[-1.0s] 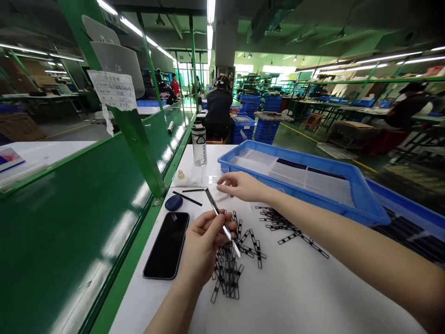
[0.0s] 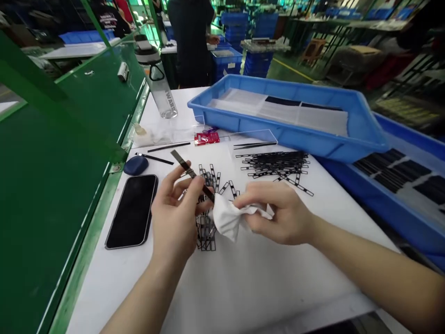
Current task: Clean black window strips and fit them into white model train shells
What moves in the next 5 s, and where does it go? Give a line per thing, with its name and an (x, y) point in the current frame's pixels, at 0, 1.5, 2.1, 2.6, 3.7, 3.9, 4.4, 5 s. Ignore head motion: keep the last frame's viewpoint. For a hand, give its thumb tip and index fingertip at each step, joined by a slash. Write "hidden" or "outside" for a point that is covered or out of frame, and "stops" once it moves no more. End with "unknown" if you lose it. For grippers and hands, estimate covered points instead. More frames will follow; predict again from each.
black window strip: (197, 180) (227, 163) (207, 174) (229, 195) (246, 187) (246, 184) (242, 182) (237, 205)
white cleaning cloth: (231, 216) (245, 202) (257, 183) (252, 188) (243, 207) (245, 201) (247, 189) (259, 183)
left hand: (206, 175)/(190, 163) (222, 181)/(223, 185) (215, 176)/(215, 177) (226, 193)/(236, 183) (178, 171)/(245, 182) (185, 169)/(245, 180) (219, 191)/(239, 175) (242, 214)/(244, 191)
right hand: (242, 214)/(232, 214) (245, 196)/(246, 204) (247, 179)/(251, 178) (252, 186)/(244, 185) (239, 215)/(232, 207) (241, 207)/(234, 199) (243, 192)/(239, 183) (252, 172)/(246, 165)

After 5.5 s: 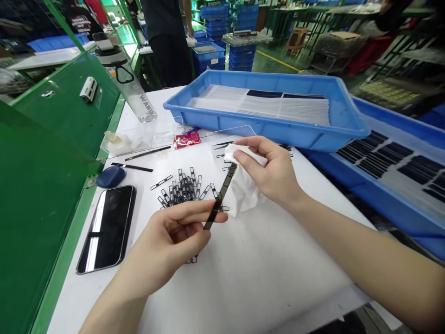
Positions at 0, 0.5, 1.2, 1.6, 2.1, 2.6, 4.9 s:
black window strip: (218, 204) (178, 192) (164, 189) (163, 189) (147, 185) (154, 189) (305, 81)
white cleaning cloth: (243, 178) (213, 206) (212, 199) (218, 199) (233, 192) (228, 199) hidden
left hand: (219, 227)/(217, 203) (199, 194)/(196, 197) (184, 188)/(183, 190) (173, 184)/(176, 187) (152, 177)/(156, 182) (154, 177)/(162, 183) (305, 78)/(301, 68)
right hand: (236, 153)/(235, 146) (215, 211)/(206, 210) (216, 206)/(212, 208) (217, 206)/(215, 208) (222, 187)/(224, 191) (220, 193)/(220, 197) (202, 179)/(208, 179)

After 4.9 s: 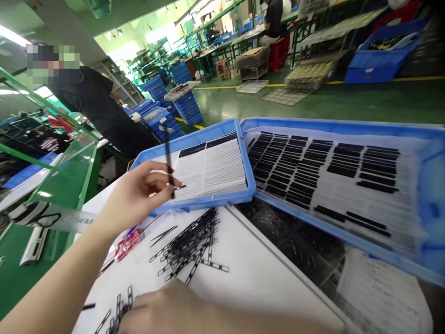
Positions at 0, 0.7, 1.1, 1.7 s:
black window strip: (169, 162) outside outside outside
left hand: (173, 191)/(171, 178) outside outside outside

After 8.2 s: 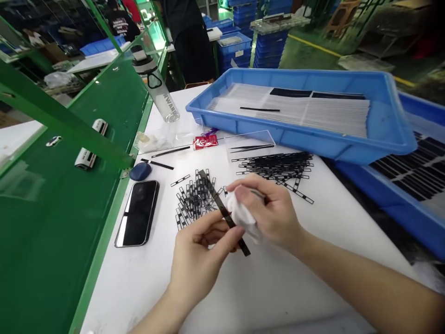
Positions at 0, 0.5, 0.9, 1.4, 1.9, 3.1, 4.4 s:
black window strip: (225, 212) (240, 225) (234, 228) (234, 241) (238, 233) (243, 242) (176, 203)
white cleaning cloth: (243, 213) (240, 207) (244, 224) (244, 236) (226, 200) (213, 200) (211, 223)
left hand: (243, 228)/(241, 222) (261, 244)/(217, 186) (251, 245)/(226, 188) (222, 218)/(216, 203) (225, 216)/(215, 204) (210, 202)/(199, 190) (140, 190)/(139, 183)
right hand: (231, 192)/(225, 194) (236, 180)/(224, 187) (230, 196)/(226, 209) (221, 226)/(218, 226) (228, 212)/(226, 203) (228, 214)/(209, 205) (220, 233)/(208, 229)

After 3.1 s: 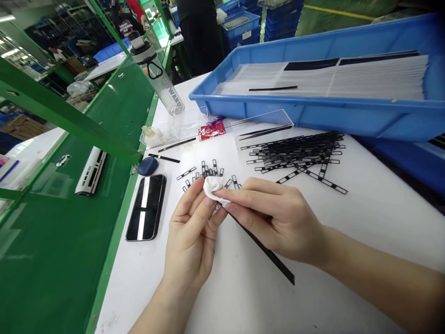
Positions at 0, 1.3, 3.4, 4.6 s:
black window strip: (256, 240) (180, 196) (220, 269) (238, 226)
white cleaning cloth: (216, 190) (216, 217) (318, 208) (264, 177)
left hand: (214, 193)/(201, 180) (140, 183)/(136, 175) (164, 210)/(141, 195) (248, 219)/(231, 191)
right hand: (235, 207)/(211, 196) (227, 229)/(213, 224) (306, 154)/(287, 184) (251, 159)/(271, 178)

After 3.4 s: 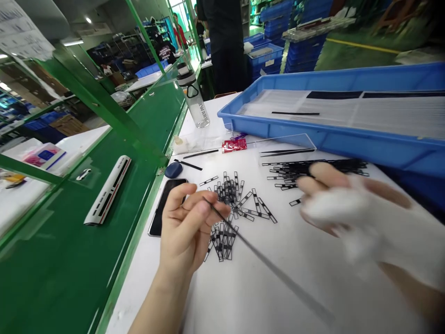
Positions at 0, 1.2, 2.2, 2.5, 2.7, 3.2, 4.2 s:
black window strip: (261, 257) (264, 232) (252, 231) (254, 228) (255, 225) (260, 224) (306, 101)
white cleaning cloth: (346, 223) (290, 192) (278, 201) (282, 209) (286, 210) (291, 209) (254, 204)
left hand: (215, 204)/(196, 190) (274, 227)/(258, 200) (268, 216)/(253, 190) (269, 216)/(256, 190) (270, 216)/(256, 191) (269, 218)/(255, 191) (307, 94)/(300, 91)
right hand: (336, 175)/(315, 200) (279, 174)/(297, 193) (263, 206)/(258, 179) (259, 201)/(258, 203) (263, 196)/(261, 199) (270, 178)/(265, 180) (254, 190)/(249, 184)

